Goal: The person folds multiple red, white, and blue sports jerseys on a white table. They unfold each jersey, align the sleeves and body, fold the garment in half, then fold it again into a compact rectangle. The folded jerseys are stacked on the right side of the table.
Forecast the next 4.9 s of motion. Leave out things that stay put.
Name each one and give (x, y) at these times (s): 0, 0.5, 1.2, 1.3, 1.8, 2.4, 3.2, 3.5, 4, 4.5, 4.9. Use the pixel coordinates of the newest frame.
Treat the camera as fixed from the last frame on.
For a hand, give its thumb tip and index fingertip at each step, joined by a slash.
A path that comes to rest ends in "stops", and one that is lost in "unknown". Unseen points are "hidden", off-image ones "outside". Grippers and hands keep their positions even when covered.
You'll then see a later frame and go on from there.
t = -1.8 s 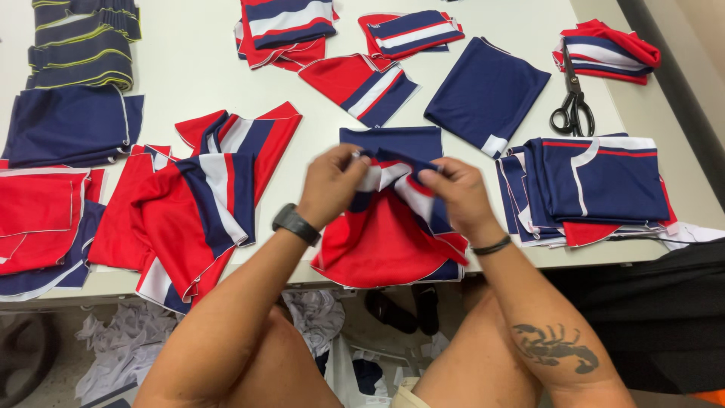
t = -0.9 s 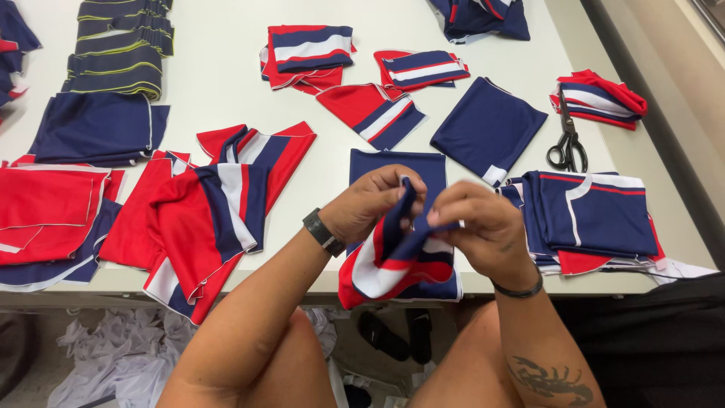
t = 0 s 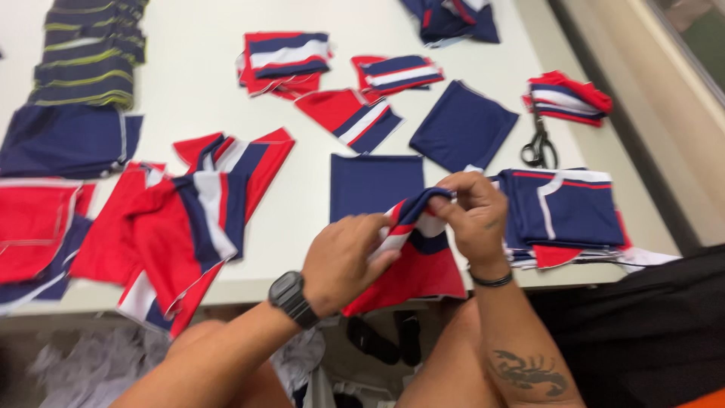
red sleeve piece with navy and white stripes: (410, 255) (404, 275) (424, 321) (410, 371) (426, 310) (388, 229) (389, 205) (437, 204) (346, 288) (515, 263) (606, 196)
plain navy folded jersey panel: (377, 195) (377, 195) (377, 195) (377, 195) (377, 195) (377, 195) (381, 136) (378, 216) (381, 250) (575, 211) (551, 198)
left hand: (392, 254)/(389, 227) (366, 301)/(370, 293) (350, 355)/(345, 329) (335, 402)/(335, 383) (342, 318)/(338, 273) (348, 159)/(344, 137) (348, 149)/(350, 138) (359, 263)/(347, 241) (348, 234)/(348, 218) (541, 175)/(524, 155) (497, 191)/(490, 161)
right hand: (431, 198)/(440, 190) (429, 232)/(437, 226) (537, 340)/(533, 314) (519, 371)/(514, 351) (516, 263)/(529, 250) (402, 157)/(410, 151) (418, 155)/(420, 142) (414, 267)/(413, 244) (399, 232)/(401, 209) (623, 192)/(627, 170) (586, 183)/(640, 158)

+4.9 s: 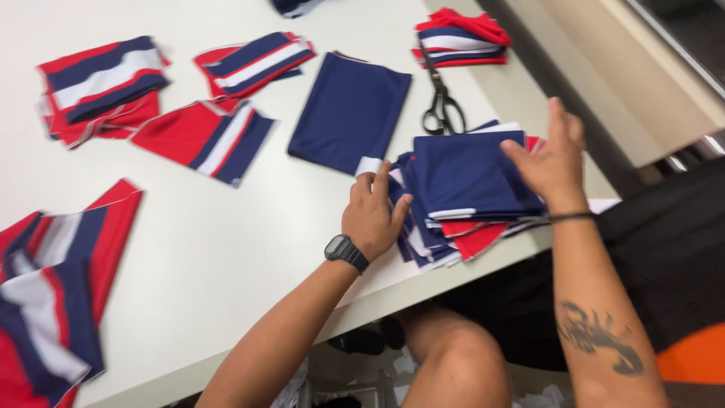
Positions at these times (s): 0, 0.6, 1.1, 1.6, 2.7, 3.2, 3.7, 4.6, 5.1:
plain navy folded jersey panel: (473, 176) (467, 186) (444, 222) stops
navy jersey panels with white patch: (350, 113) (311, 208) (263, 281) (257, 271) (251, 275) (250, 274) (250, 281) (256, 271) (278, 262)
left hand: (404, 198)/(386, 164) (268, 282)/(277, 246) (203, 332)/(198, 297) (180, 314)/(185, 281) (184, 312)/(190, 299) (199, 360)/(209, 337) (181, 358)/(201, 329) (9, 344)/(3, 331) outside
right hand: (506, 149)/(557, 101) (451, 198)/(469, 150) (321, 328)/(309, 291) (332, 301)/(317, 275) (308, 291)/(303, 269) (332, 290)/(323, 284) (339, 305)/(332, 275) (343, 218)/(354, 214) (383, 190)/(387, 162)

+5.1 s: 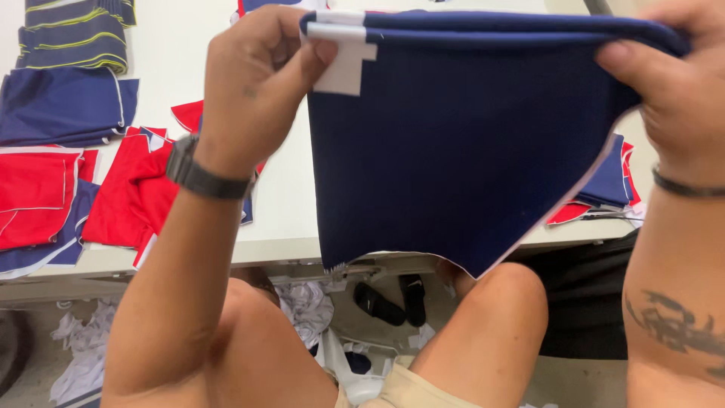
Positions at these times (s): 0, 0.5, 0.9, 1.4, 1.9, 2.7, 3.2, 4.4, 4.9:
navy jersey panels with white patch: (459, 130) (434, 38) (374, 163) (375, 172) (372, 184) (371, 179) (367, 180) (387, 194) (384, 202)
left hand: (325, 52)/(321, 53) (307, 40)/(316, 29) (330, 243)/(337, 233) (324, 267)/(331, 254) (338, 216)/(337, 181) (327, 209)/(319, 181) (327, 222)/(307, 193) (322, 203)/(322, 172) (400, 189)/(390, 157)
right hand: (599, 69)/(614, 47) (536, 62)/(544, 50) (443, 223)/(442, 213) (446, 242)/(442, 233) (403, 250)/(411, 209) (411, 252)/(412, 224) (421, 237)/(423, 214) (411, 190)/(422, 162) (415, 192)/(415, 166)

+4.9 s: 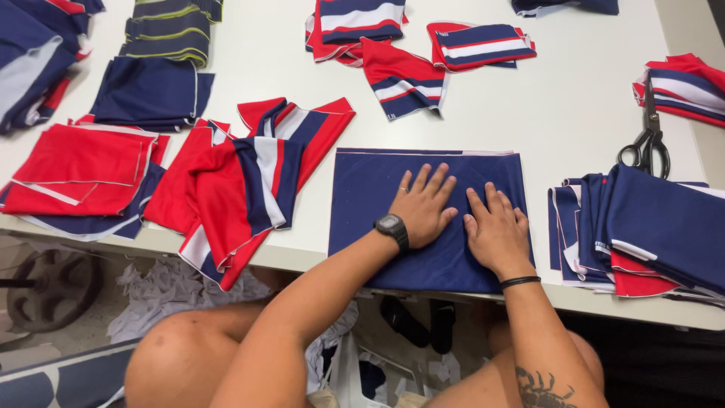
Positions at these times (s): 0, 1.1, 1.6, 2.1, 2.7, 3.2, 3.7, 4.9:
left hand: (448, 212)/(443, 175) (364, 190)/(352, 153) (351, 160)/(347, 155) (355, 157)/(352, 153) (351, 150)/(345, 149) (359, 153)/(355, 151) (358, 157)/(355, 157) (375, 206)/(376, 204)
right hand: (464, 216)/(470, 188) (468, 221)/(474, 192) (510, 173)/(516, 161) (521, 167)/(529, 161) (526, 163)/(529, 163) (519, 166)/(527, 155) (507, 169)/(512, 165) (523, 186)/(527, 181)

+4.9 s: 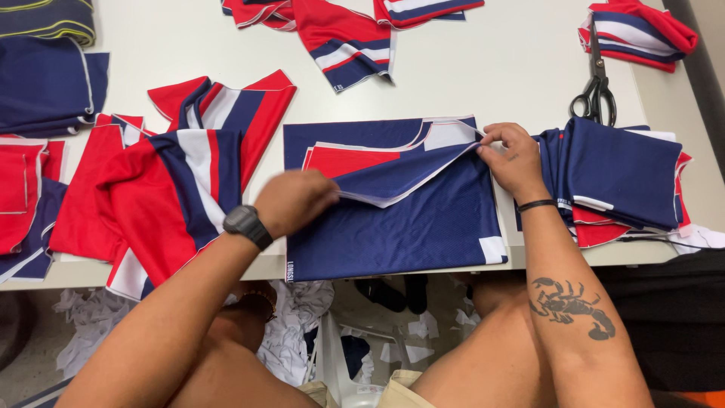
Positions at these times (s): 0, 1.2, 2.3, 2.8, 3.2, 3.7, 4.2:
navy jersey panels with white patch: (393, 202) (384, 200) (362, 312) (401, 191) (409, 162) (417, 149) (413, 165)
left hand: (330, 194)/(330, 191) (381, 268)/(385, 259) (96, 291)/(93, 262) (257, 102)/(250, 97) (240, 91)/(239, 69) (294, 277)/(291, 227) (284, 278)/(280, 254)
right hand: (482, 149)/(485, 144) (452, 268)/(444, 234) (674, 210)/(681, 200) (502, 106)/(510, 97) (507, 84)/(520, 56) (479, 237)/(484, 201) (484, 241)/(487, 211)

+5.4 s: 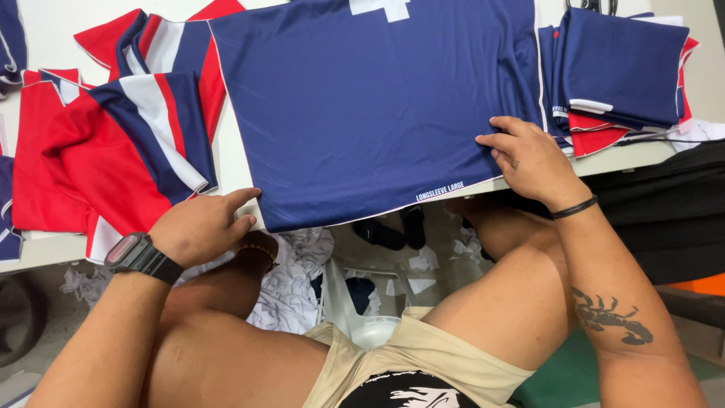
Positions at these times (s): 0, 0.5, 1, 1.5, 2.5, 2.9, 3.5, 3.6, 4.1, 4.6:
navy jersey panels with white patch: (383, 108) (381, 110) (381, 105) (381, 109) (393, 118) (422, 59) outside outside outside (439, 51)
left hand: (250, 218)/(258, 190) (249, 219)/(257, 192) (249, 220)/(257, 195) (256, 218)/(257, 186) (276, 169)/(267, 143) (301, 163)/(294, 143) (288, 175)/(266, 141) (292, 173)/(267, 146) (341, 199)/(315, 184) (343, 192)/(323, 175)
right hand: (497, 156)/(481, 141) (495, 157)/(479, 141) (495, 160)/(480, 142) (493, 162)/(480, 143) (484, 154)/(483, 145) (490, 149)/(490, 138) (492, 177)/(491, 157) (498, 177)/(496, 161) outside (466, 19)/(468, 13)

